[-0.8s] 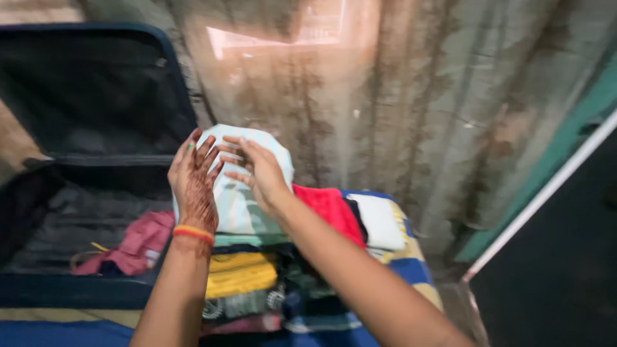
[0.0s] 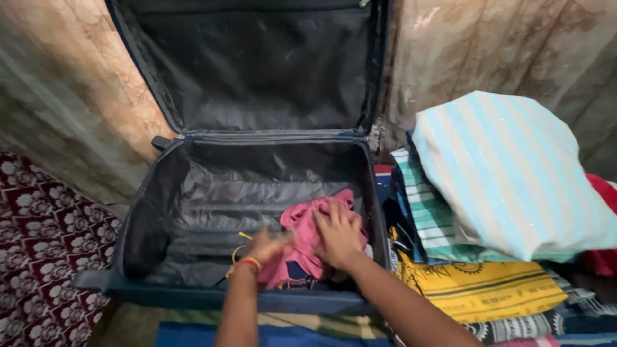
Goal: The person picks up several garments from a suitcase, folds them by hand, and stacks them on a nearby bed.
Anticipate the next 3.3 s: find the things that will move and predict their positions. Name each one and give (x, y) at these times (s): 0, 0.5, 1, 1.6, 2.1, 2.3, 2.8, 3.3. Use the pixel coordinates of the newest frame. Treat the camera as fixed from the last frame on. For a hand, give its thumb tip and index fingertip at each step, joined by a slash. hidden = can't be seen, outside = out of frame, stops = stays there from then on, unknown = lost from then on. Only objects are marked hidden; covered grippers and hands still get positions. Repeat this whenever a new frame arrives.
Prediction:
pink garment with elastic waistband: (308, 236) (307, 215) (309, 186) (341, 250) (314, 240) (289, 250) (264, 218) (143, 208)
left hand: (293, 235)/(271, 225) (278, 227)/(270, 211) (290, 221)/(287, 212) (295, 211)/(304, 185) (229, 133)/(265, 118) (214, 120)/(235, 109) (238, 211)/(197, 105) (98, 101)/(92, 88)
right hand: (317, 250)/(313, 205) (334, 211)/(339, 200) (332, 157)/(315, 157) (329, 146)/(321, 122) (328, 255)/(335, 150) (315, 258)/(305, 234) (275, 89)/(275, 88) (240, 88)/(279, 77)

